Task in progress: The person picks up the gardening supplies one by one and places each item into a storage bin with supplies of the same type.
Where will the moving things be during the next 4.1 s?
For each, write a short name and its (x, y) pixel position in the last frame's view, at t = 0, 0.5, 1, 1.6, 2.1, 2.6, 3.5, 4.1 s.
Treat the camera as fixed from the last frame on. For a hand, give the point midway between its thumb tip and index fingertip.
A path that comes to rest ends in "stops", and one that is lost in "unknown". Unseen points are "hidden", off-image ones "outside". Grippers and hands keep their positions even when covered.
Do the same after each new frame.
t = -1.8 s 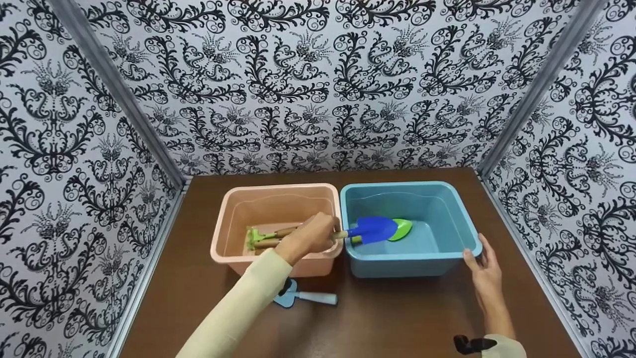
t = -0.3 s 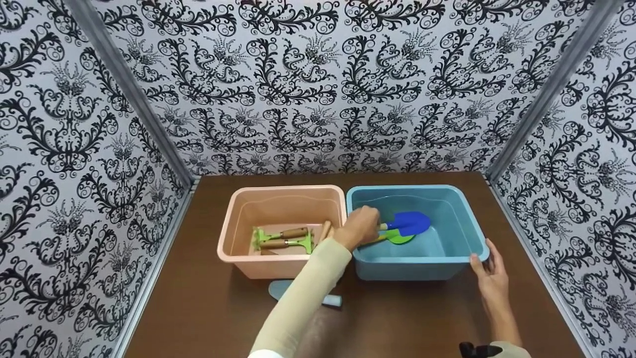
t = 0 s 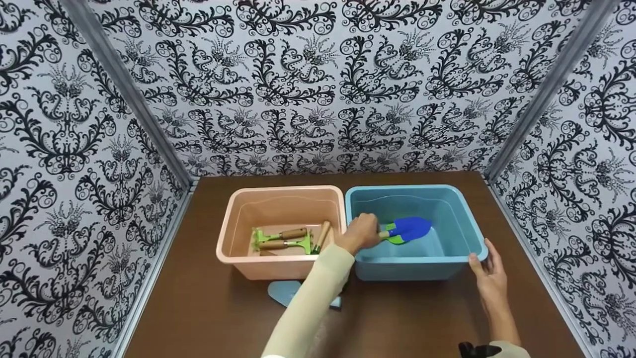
dark blue shovel with wooden handle: (404, 230) (401, 239) (396, 247) (388, 256) (407, 256) stops
left hand: (382, 240) (379, 246) (382, 250) (381, 253) (378, 244) (387, 237) (375, 251) (363, 268)

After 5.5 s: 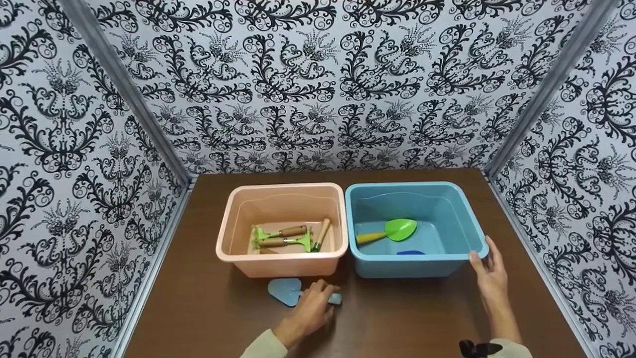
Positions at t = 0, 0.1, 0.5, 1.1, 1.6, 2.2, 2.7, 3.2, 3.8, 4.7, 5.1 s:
light blue plastic trowel: (300, 293) (300, 293) (300, 293) (301, 295) (303, 295) (304, 300) (319, 294) (343, 286) (360, 283) (372, 258) (376, 255)
left hand: (338, 302) (337, 303) (335, 304) (331, 307) (326, 307) (330, 310) (350, 307) (361, 295) (369, 274) (365, 232) (363, 223)

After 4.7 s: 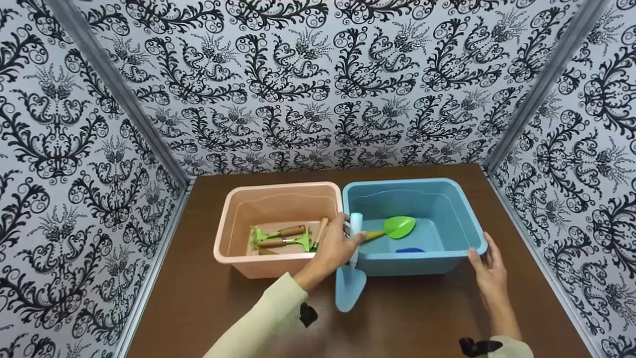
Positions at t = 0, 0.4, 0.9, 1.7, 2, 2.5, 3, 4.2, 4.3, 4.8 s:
light blue plastic trowel: (353, 264) (359, 258) (359, 252) (369, 225) (375, 217) (380, 224) (386, 228) (398, 230) stops
left hand: (362, 231) (360, 222) (356, 211) (349, 202) (351, 198) (361, 206) (373, 211) (389, 216) stops

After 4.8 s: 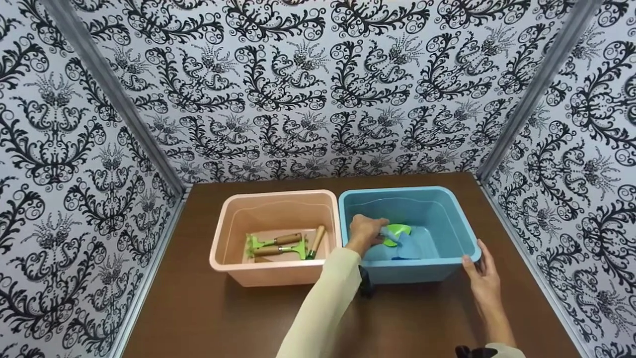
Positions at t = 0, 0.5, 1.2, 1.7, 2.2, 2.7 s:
light blue plastic trowel: (394, 238) (397, 242) (398, 255) stops
left hand: (387, 225) (389, 228) (390, 240) (378, 240) (374, 233) (371, 222)

